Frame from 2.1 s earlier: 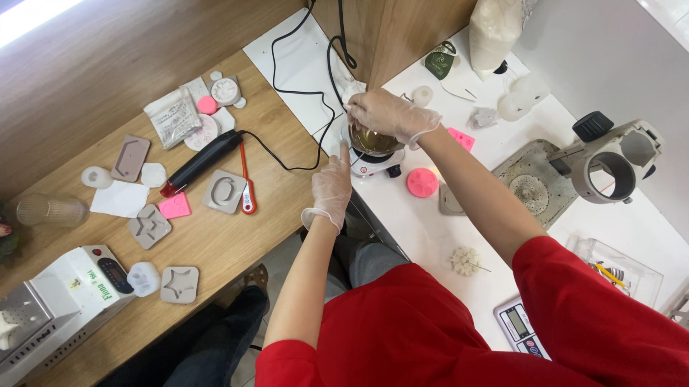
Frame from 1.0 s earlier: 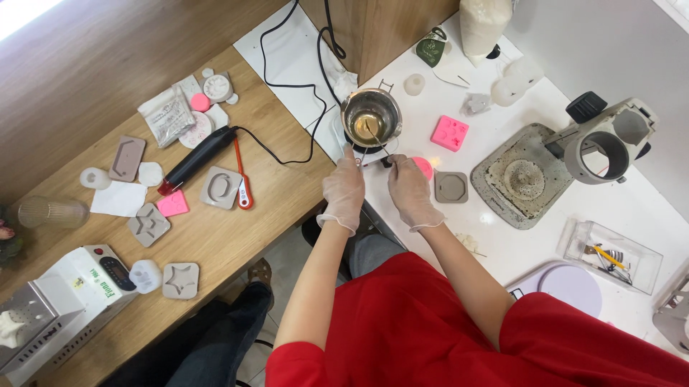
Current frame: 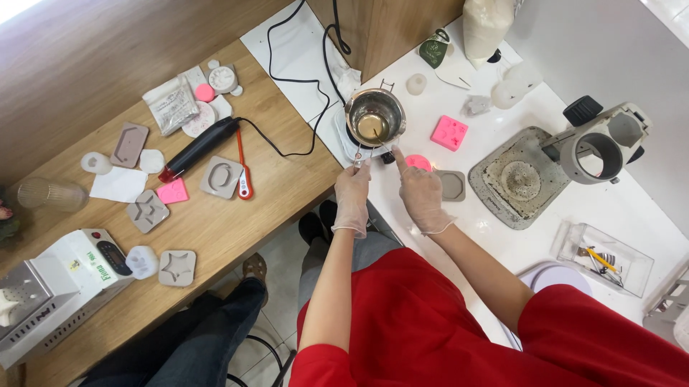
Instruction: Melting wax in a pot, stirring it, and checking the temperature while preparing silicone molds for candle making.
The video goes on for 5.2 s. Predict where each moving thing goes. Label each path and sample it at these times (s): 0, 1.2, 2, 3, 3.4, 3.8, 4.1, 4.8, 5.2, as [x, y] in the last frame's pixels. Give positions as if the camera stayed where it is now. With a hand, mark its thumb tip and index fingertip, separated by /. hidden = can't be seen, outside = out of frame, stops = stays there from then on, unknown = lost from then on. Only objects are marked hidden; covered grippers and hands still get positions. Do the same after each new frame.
gold stirring spoon: [383, 142] [396, 126] [394, 145] stops
left hand: [368, 160]/[371, 177] [361, 160]/[343, 158] [371, 164]/[371, 180] stops
right hand: [405, 175]/[396, 147] [415, 130]/[415, 131] [400, 160]/[399, 154] [400, 158]/[398, 152] [404, 160]/[404, 157] [406, 164]/[405, 159] [405, 161]/[403, 154] [404, 156]/[404, 154] [399, 160]/[392, 170]

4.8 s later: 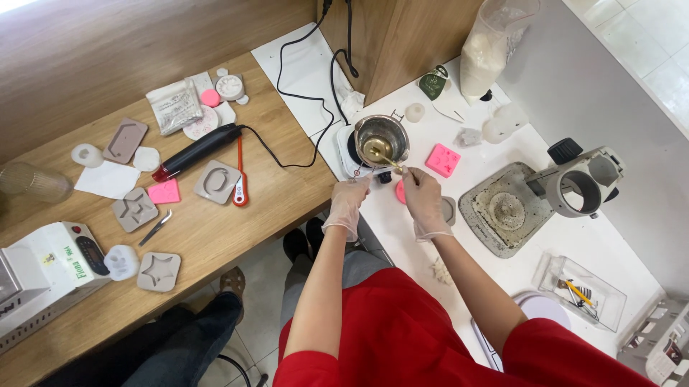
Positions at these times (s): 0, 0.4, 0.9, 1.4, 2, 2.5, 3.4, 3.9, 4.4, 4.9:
small steel melting pot: [381, 141] [384, 140] [379, 142] [380, 144] [380, 144] [379, 143] [378, 143] [377, 143] [376, 140] [369, 130]
gold stirring spoon: [389, 160] [388, 162] [389, 171] [400, 164] [403, 166] [406, 165] [409, 153] [392, 139] [400, 123] [393, 120]
left hand: [370, 180]/[369, 195] [369, 181]/[367, 195] [370, 179]/[368, 194] [368, 181]/[367, 196] [368, 180]/[365, 197] [367, 180]/[365, 197] [365, 179]/[363, 196] [365, 180]/[363, 197] [363, 180]/[360, 196] [352, 165]/[336, 167]
right hand: [402, 172]/[401, 171] [395, 176]/[388, 185] [399, 185]/[393, 194] [408, 179]/[405, 178] [413, 178]/[413, 179] [421, 177]/[417, 173] [423, 154]/[419, 152] [411, 138]/[409, 136] [399, 131]/[398, 122] [407, 113]/[390, 116]

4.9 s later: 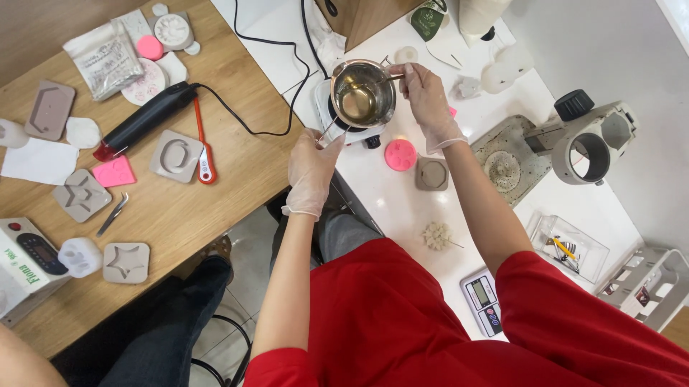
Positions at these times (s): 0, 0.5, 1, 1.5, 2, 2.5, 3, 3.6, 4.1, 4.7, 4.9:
gold stirring spoon: [391, 78] [386, 80] [384, 115] [387, 112] [381, 121] [387, 127] [382, 126] [378, 109] [375, 94] [375, 87] [388, 93]
left hand: [341, 139]/[322, 140] [340, 142]/[334, 144] [342, 144]/[336, 147] [341, 146]/[335, 148] [343, 147]/[334, 149] [342, 145]/[335, 149] [342, 145]/[335, 149] [342, 144]/[334, 148] [341, 143]/[336, 151] [337, 153]/[305, 135] [326, 164]/[294, 150]
right hand: [408, 69]/[387, 72] [410, 70]/[399, 73] [408, 107]/[397, 113] [416, 107]/[403, 115] [406, 120]/[394, 128] [410, 131]/[400, 138] [403, 128]/[394, 134] [403, 104]/[391, 111] [400, 82]/[388, 85] [404, 66]/[407, 59] [412, 72]/[423, 59]

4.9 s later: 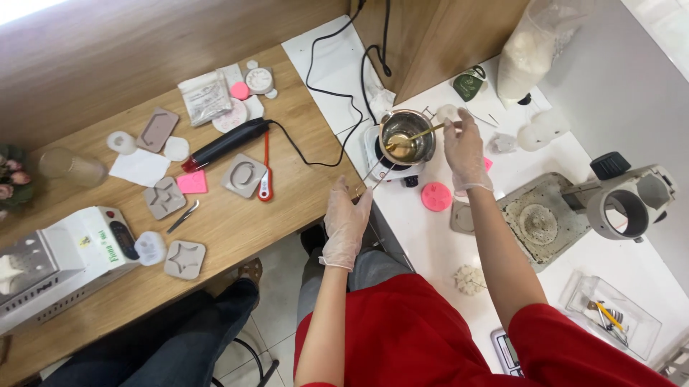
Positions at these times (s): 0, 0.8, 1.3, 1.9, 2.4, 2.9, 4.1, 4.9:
left hand: [369, 188]/[343, 176] [309, 209]/[310, 207] [272, 227]/[272, 218] [276, 223]/[280, 218] [275, 223]/[280, 218] [279, 222]/[284, 218] [376, 176]/[383, 175] [332, 180]/[336, 181]
right hand: [448, 120]/[459, 111] [466, 175]/[470, 163] [430, 206]/[432, 199] [417, 211]/[416, 208] [415, 213]/[415, 209] [411, 216]/[412, 211] [429, 204]/[445, 171] [430, 181]/[429, 182]

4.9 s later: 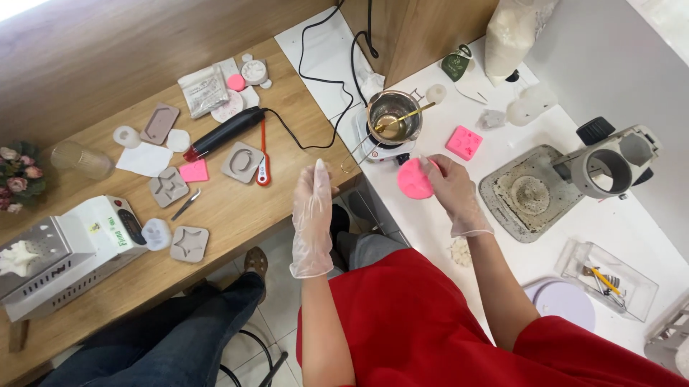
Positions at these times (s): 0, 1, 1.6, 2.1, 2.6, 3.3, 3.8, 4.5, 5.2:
gold stirring spoon: [407, 116] [407, 116] [407, 116] [407, 116] [407, 116] [407, 116] [401, 124] [394, 130] [392, 131]
round pink silicone mold: [417, 178] [347, 197] [383, 123] [406, 92] [404, 94] [402, 96] [378, 101] [356, 109] [357, 113]
left hand: [322, 159]/[328, 162] [315, 189]/[345, 216] [381, 132]/[382, 149] [403, 106]/[396, 118] [402, 103]/[394, 114] [398, 104]/[390, 117] [373, 111]/[367, 121] [352, 119]/[349, 130] [353, 122]/[351, 133]
right hand: [421, 161]/[420, 163] [372, 191]/[390, 147] [400, 139]/[402, 129] [413, 112]/[418, 100] [408, 111]/[413, 107] [403, 110]/[407, 109] [413, 107]/[416, 101] [412, 133]/[410, 128] [414, 131]/[405, 126]

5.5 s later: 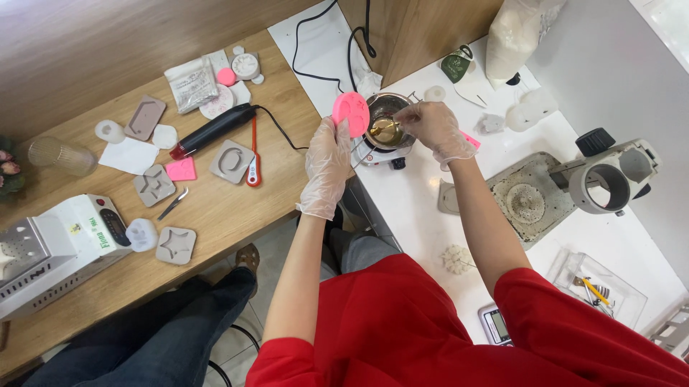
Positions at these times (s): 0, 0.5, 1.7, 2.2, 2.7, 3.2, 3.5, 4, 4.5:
gold stirring spoon: [384, 127] [384, 127] [381, 130] [391, 127] [420, 119] stops
round pink silicone mold: [351, 114] [350, 114] [351, 117] [353, 120] [358, 186] [331, 204] [326, 198] [311, 166] [299, 162]
left hand: [346, 122]/[345, 134] [347, 122]/[345, 131] [348, 119]/[348, 127] [334, 116]/[353, 136] [336, 167]/[341, 167] [294, 200]/[323, 210] [288, 212]/[301, 216] [285, 210]/[299, 214] [288, 205]/[301, 209]
right hand: [405, 131]/[398, 121] [407, 129]/[396, 121] [399, 132]/[395, 129] [405, 120]/[404, 114] [381, 168]/[365, 164] [352, 204]/[346, 210] [336, 203]/[338, 203] [321, 166]/[327, 156] [326, 192]/[321, 185]

